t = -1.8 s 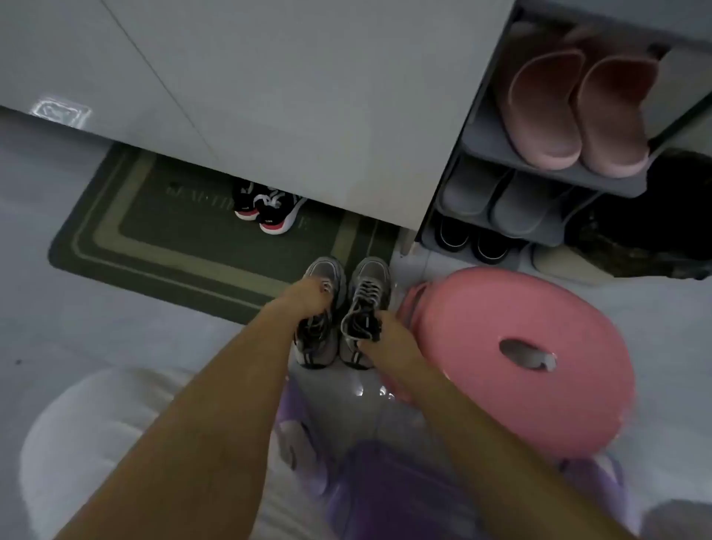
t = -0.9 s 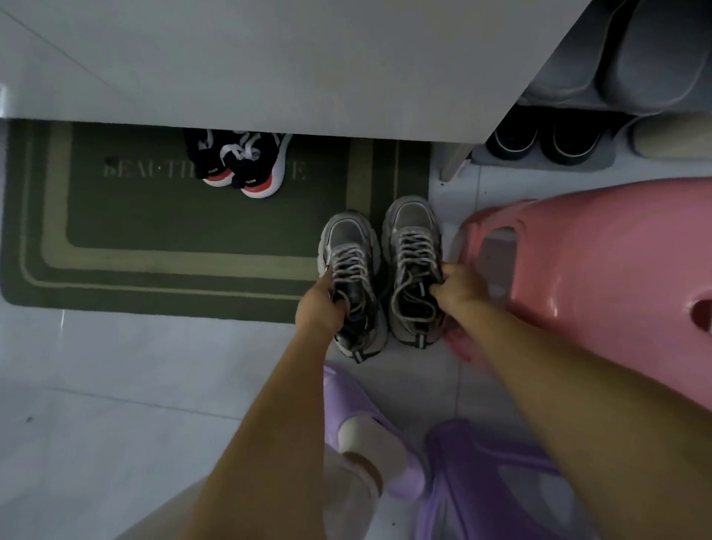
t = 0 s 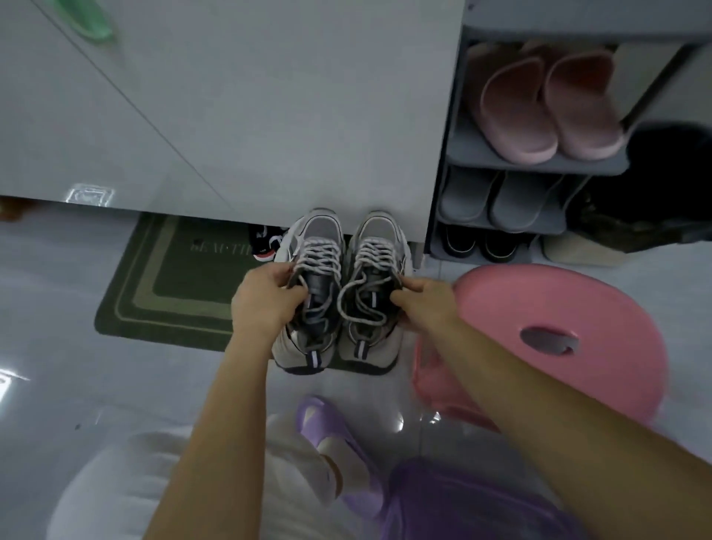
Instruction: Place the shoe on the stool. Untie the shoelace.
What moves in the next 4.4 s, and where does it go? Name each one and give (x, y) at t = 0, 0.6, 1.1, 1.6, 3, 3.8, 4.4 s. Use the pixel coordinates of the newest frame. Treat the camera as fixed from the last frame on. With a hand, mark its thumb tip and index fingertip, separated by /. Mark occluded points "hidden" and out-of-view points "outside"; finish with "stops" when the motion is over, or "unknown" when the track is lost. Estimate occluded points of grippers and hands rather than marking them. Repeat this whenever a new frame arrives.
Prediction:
gray sneaker: (310, 293) (478, 306) (531, 340) (520, 335) stops
gray sneaker: (374, 293) (570, 309) (632, 353) (637, 359) (635, 355) (637, 356) (642, 355)
light gray shoelace: (370, 273) (571, 282) (644, 318) (644, 322) (654, 318) (647, 316) (652, 308)
left hand: (300, 288)/(304, 273) (475, 306)/(472, 302) (519, 327)/(521, 338) (522, 326)/(512, 310) (634, 331)/(623, 280) (629, 330)/(620, 279) (632, 329)/(629, 278)
right hand: (385, 296)/(384, 278) (612, 319)/(598, 290) (689, 364)/(665, 336) (690, 338)/(677, 330) (696, 292)/(706, 317) (684, 315)/(686, 328) outside

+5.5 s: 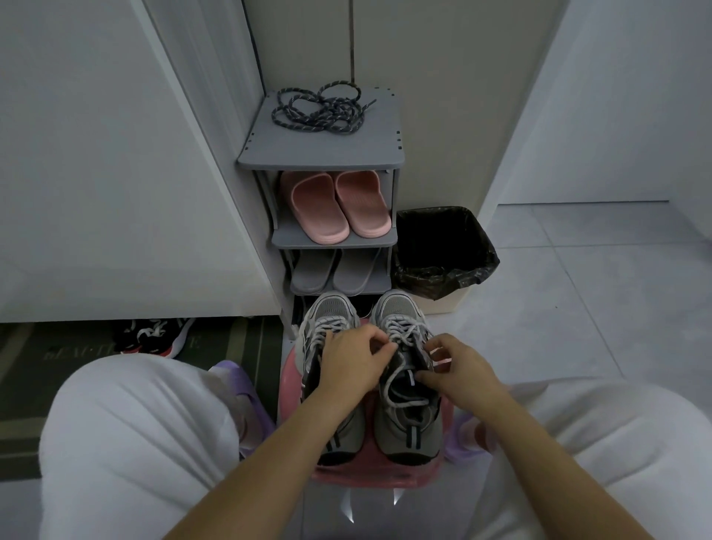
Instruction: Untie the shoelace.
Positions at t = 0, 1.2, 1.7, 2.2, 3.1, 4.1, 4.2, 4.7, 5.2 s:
light gray shoelace: (402, 340) (394, 334) (389, 331) (391, 329) (394, 328) (393, 327) (394, 327) (397, 326) (401, 328)
left hand: (394, 338)/(389, 338) (367, 315)/(359, 324) (353, 311)/(344, 305) (354, 319)/(357, 320) (380, 337)/(378, 337) (374, 325)/(388, 326) (374, 326)/(387, 327) (387, 346)/(384, 332) (400, 369)/(392, 305)
right hand: (412, 376)/(422, 352) (419, 378)/(420, 351) (418, 375)/(420, 349) (416, 375)/(420, 349) (413, 376)/(420, 348) (414, 375)/(420, 349) (415, 375)/(421, 349) (413, 375)/(419, 349) (411, 338)/(414, 340)

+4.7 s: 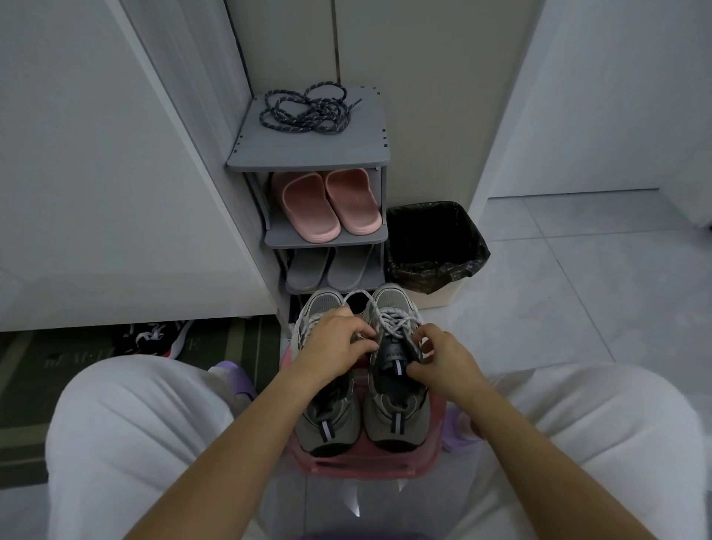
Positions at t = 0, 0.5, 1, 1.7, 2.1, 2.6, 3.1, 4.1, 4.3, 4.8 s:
light gray shoelace: (388, 320) (392, 321) (393, 322) (393, 321) (400, 319) stops
left hand: (379, 339)/(376, 326) (392, 361)/(383, 300) (396, 363)/(371, 335) (399, 359)/(383, 311) (399, 359)/(381, 313) stops
right hand: (405, 366)/(411, 341) (402, 330)/(406, 333) (403, 325)/(414, 339) (407, 325)/(420, 340) (425, 315)/(425, 328) (422, 314)/(420, 325) (414, 323)/(417, 333) (406, 327)/(412, 342) (430, 324)/(424, 330) (411, 327)/(411, 333)

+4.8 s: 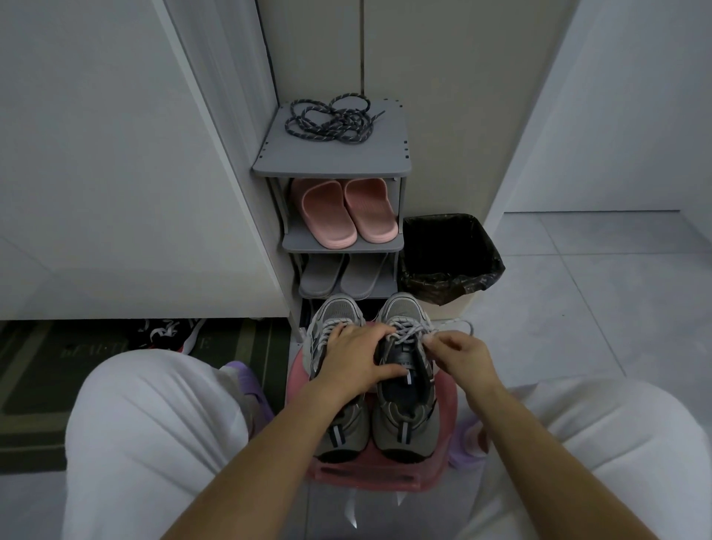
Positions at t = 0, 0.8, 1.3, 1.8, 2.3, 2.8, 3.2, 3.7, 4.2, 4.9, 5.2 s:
light gray shoelace: (415, 330) (412, 332) (409, 331) (407, 331) (404, 328) (403, 326) (407, 330) (405, 327) stops
left hand: (410, 367)/(395, 325) (389, 331)/(386, 335) (387, 321)/(382, 326) (391, 329)/(382, 335) (390, 332)/(376, 337) (376, 300)/(365, 296) (386, 331)/(387, 325) (381, 325)/(381, 318) (352, 315)/(349, 316) (364, 323)/(361, 319) (383, 337)/(394, 314)
right hand: (425, 337)/(425, 343) (419, 348)/(429, 364) (418, 371)/(418, 358) (420, 372)/(418, 364) (420, 373)/(419, 367) (419, 370)/(420, 367) (420, 371)/(420, 366) (418, 372)/(418, 369) (420, 371)/(418, 364) (413, 368)/(422, 353) (409, 353)/(422, 341)

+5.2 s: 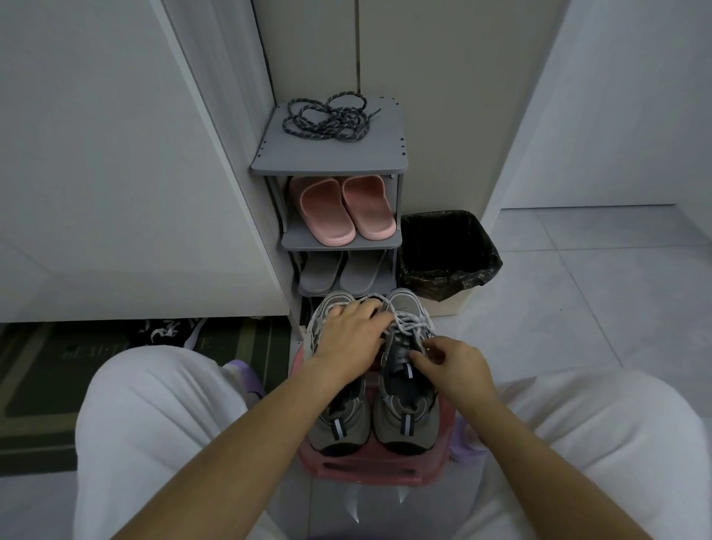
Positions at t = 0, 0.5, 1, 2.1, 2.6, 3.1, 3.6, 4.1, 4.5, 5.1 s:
left hand: (382, 332)/(393, 309) (355, 318)/(364, 320) (394, 338)/(373, 358) (413, 356)/(394, 313) (412, 358)/(395, 316) (412, 362)/(391, 320) (410, 361)/(387, 321) (408, 359)/(385, 324) (408, 358)/(386, 323) (408, 357)/(389, 319)
right hand: (408, 347)/(421, 336) (416, 349)/(421, 347) (425, 332)/(420, 339) (417, 323)/(426, 338) (423, 324)/(430, 338) (439, 317)/(435, 328) (420, 325)/(427, 337) (434, 319)/(435, 334) (442, 320)/(438, 328) (453, 320)/(441, 329)

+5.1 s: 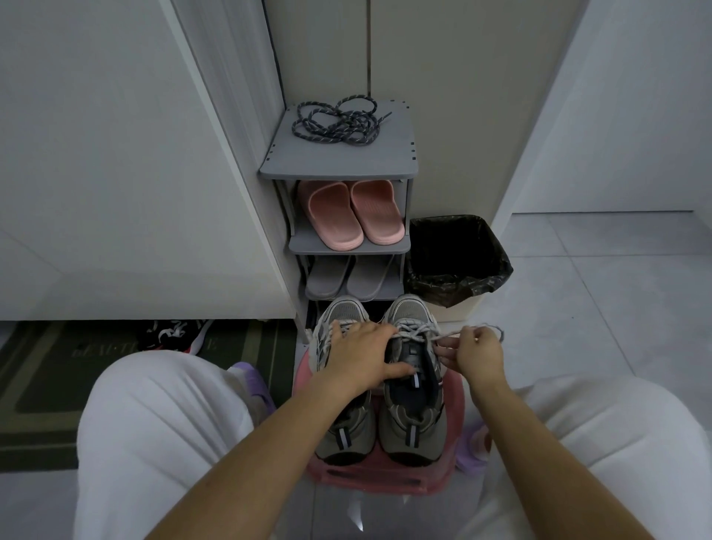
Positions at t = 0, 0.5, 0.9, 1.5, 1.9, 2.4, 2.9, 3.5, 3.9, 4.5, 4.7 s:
left hand: (415, 366)/(396, 326) (416, 367)/(397, 326) (417, 369)/(398, 328) (418, 368)/(398, 331) (418, 369)/(398, 333) (402, 326)/(396, 335) (394, 316)/(388, 319) (401, 322)/(391, 329) (395, 312)/(389, 324) (387, 315)/(378, 324) (397, 324)/(390, 332)
right hand: (462, 328)/(449, 337) (439, 330)/(434, 345) (448, 333)/(440, 342) (447, 336)/(445, 339) (445, 332)/(443, 341) (432, 344)/(436, 366) (420, 380)/(429, 347) stops

